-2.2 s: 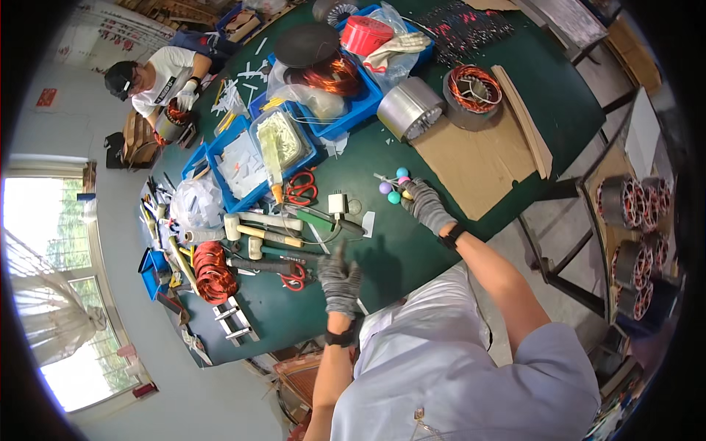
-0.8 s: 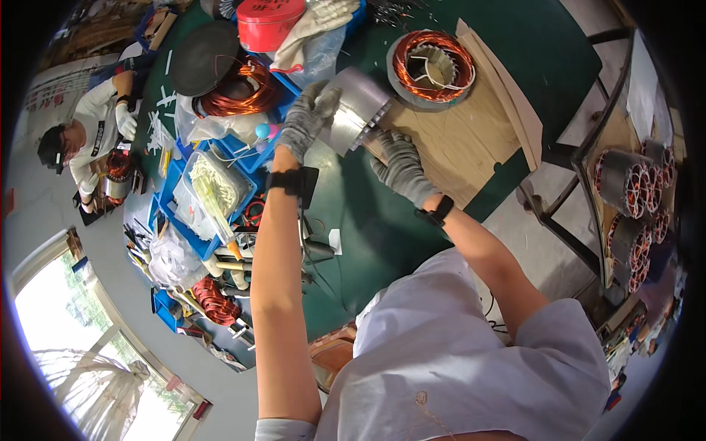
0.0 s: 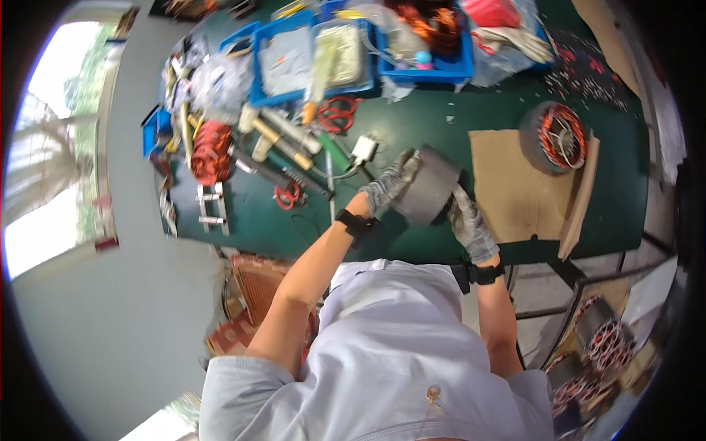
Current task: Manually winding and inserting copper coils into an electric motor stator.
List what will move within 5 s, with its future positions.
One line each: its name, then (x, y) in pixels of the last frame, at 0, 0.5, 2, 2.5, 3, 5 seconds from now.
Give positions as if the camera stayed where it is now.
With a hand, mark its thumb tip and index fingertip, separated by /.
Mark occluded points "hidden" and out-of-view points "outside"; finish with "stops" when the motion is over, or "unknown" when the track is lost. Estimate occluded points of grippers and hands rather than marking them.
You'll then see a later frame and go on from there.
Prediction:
steel stator core with white slot liners: (426, 185) (393, 242) (195, 213) stops
left hand: (413, 160)/(412, 154) (393, 221)/(391, 206) (207, 267)/(210, 262) (207, 281)/(207, 276) (218, 275)/(220, 269) (231, 273)/(234, 267)
right hand: (459, 195)/(446, 180) (402, 257)/(402, 240) (290, 184)/(293, 180) (303, 114)/(310, 108) (307, 115)/(319, 106) (297, 188)/(292, 170)

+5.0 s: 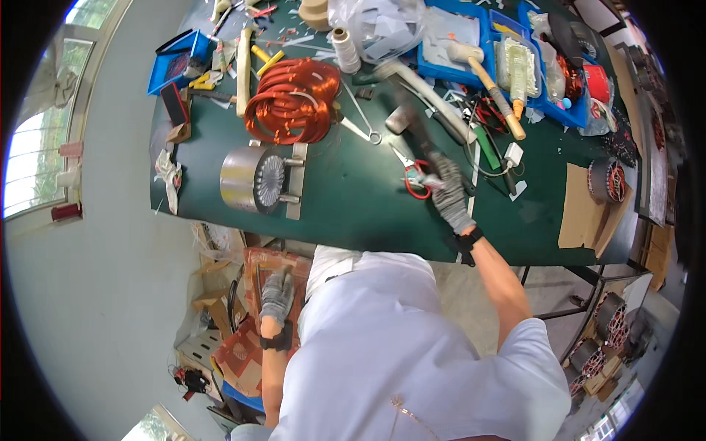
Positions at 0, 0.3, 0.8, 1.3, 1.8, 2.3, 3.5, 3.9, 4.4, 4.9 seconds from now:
long dark flat file: (419, 132) (457, 67) (451, 72) stops
white paint marker with green tip: hidden hidden (328, 225) (299, 235) (296, 257) (306, 210) (311, 162) (336, 159) (291, 219) (401, 213)
left hand: (290, 275)/(291, 266) (302, 259)/(303, 249) (307, 236)/(305, 217) (259, 237)/(264, 236) (253, 252)/(265, 244) (242, 177)/(245, 160) (231, 185)/(231, 171) (236, 181)/(237, 166) (217, 207)/(253, 170) (360, 246)/(380, 211)
right hand: (428, 174)/(430, 152) (466, 87)/(471, 72) (325, 237)/(317, 215) (262, 229)/(264, 233) (272, 242)/(270, 242) (297, 202)/(293, 201) (302, 153)/(300, 155) (332, 153)/(322, 152) (271, 213)/(270, 211) (389, 209)/(376, 204)

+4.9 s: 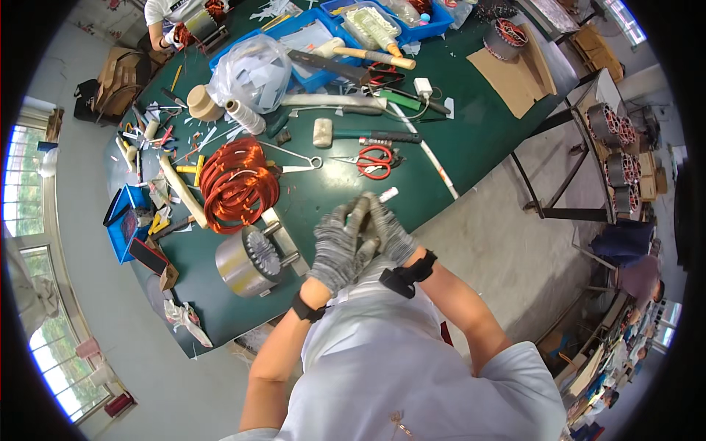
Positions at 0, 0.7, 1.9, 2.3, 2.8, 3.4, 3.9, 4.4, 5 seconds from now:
white paint marker with green tip: (381, 198) hidden (426, 125) stops
white charger with cable: (422, 86) (421, 88) (502, 150) (422, 141) (523, 112) (325, 272) (346, 273) (323, 296) (253, 354)
pale workbench drawer: hidden hidden hidden hidden hidden hidden hidden (315, 285) (252, 349)
left hand: (369, 242)/(360, 202) (327, 312)/(325, 308) (450, 160)/(446, 148) (530, 232)/(534, 195) (424, 219)/(420, 211) (300, 308)/(295, 286) (290, 301)/(293, 291) (304, 270)/(304, 265) (316, 347)/(312, 329)
right hand: (367, 200)/(355, 206) (408, 113)/(407, 108) (504, 165)/(509, 158) (472, 158)/(460, 153) (625, 148)/(598, 121) (372, 248)/(367, 250) (371, 261)/(372, 261) (323, 294)/(322, 289) (265, 347)/(265, 346)

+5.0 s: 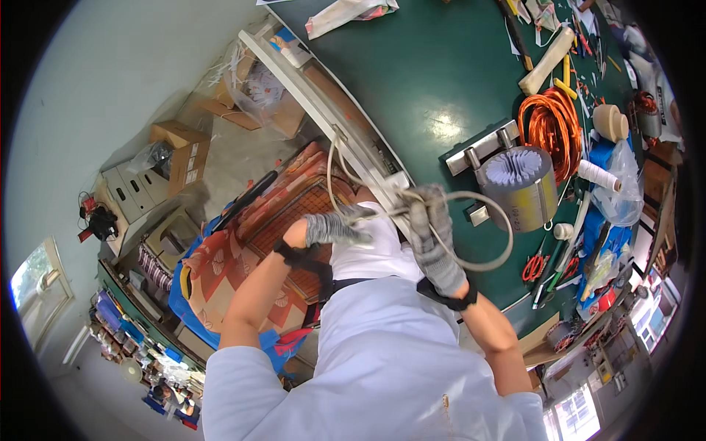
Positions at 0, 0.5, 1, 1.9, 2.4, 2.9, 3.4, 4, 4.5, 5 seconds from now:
white charger with cable: (397, 185) (330, 114) hidden hidden hidden hidden hidden hidden hidden hidden
chair with red patterned cushion: (276, 237) (276, 237) (276, 237) (276, 237) (276, 237) (347, 202) (356, 301) (344, 287) (274, 180) (301, 157)
left hand: (368, 233)/(375, 208) (326, 138)/(334, 126) (342, 123)/(339, 106) (280, 217)/(296, 202) (280, 262)/(304, 262) (264, 236)/(273, 253) (215, 185)/(209, 202) (208, 195)/(199, 201) (250, 186)/(244, 188) (274, 156)/(268, 156)
right hand: (412, 208)/(404, 197) (363, 181)/(359, 187) (398, 204)/(403, 196) (464, 286)/(457, 288) (456, 285)/(448, 286) (436, 299)/(431, 297) (352, 341)/(347, 337) (290, 359)/(285, 362) (339, 293)/(345, 288) (379, 262)/(375, 268)

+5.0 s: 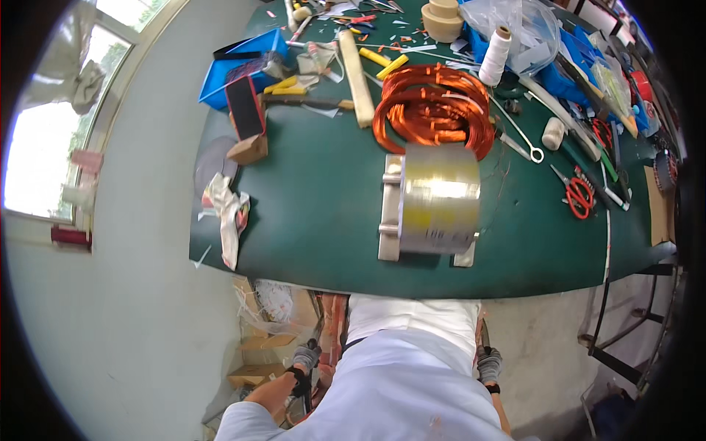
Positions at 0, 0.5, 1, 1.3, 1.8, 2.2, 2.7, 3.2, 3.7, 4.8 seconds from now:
steel stator core with white slot liners: (439, 200) (439, 200) (439, 200) (439, 200) (439, 200) (393, 218) (405, 222) (417, 225) (417, 215) (409, 218)
metal roller stand: (397, 207) (397, 207) (397, 207) (444, 205) (430, 222) (420, 222) (444, 196) stops
chair with red patterned cushion: (333, 336) (336, 335) (346, 315) stops
left hand: (320, 348)/(317, 351) (320, 335)/(317, 338) (336, 332)/(341, 309) (392, 247)/(388, 218) (375, 277)/(363, 248) (389, 281)/(374, 251) (375, 213)/(367, 183) (358, 268)/(324, 214) (356, 243)/(346, 210) (336, 244)/(319, 209)
right hand: (480, 347)/(483, 353) (487, 329)/(489, 334) (472, 325)/(475, 301) (440, 263)/(471, 218) (431, 282)/(451, 238) (421, 285)/(436, 240) (405, 251)/(435, 214) (419, 281)/(460, 223) (393, 263)/(443, 191) (398, 253)/(428, 192)

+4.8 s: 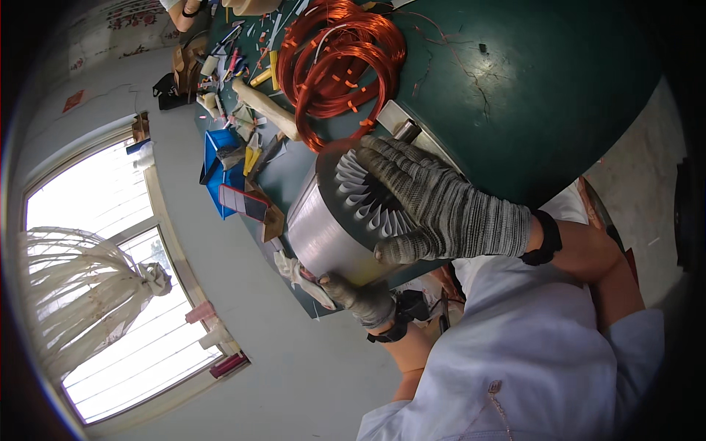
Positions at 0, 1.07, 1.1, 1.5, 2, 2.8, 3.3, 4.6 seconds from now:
metal roller stand: (406, 130) (406, 130) (406, 130) (406, 130) (415, 139) (423, 147) (429, 158) (403, 191)
left hand: (315, 283)/(313, 246) (335, 282)/(302, 260) (331, 281)/(303, 252) (332, 300)/(319, 245) (362, 291)/(355, 246) (388, 271)/(369, 246) (406, 268)/(380, 250) (407, 243)/(393, 231)
right hand: (379, 249)/(373, 153) (391, 235)/(379, 149) (395, 231)/(381, 145) (437, 197)/(417, 153) (435, 213)/(422, 168) (431, 248)/(412, 189) (479, 215)/(459, 165) (324, 6)/outside

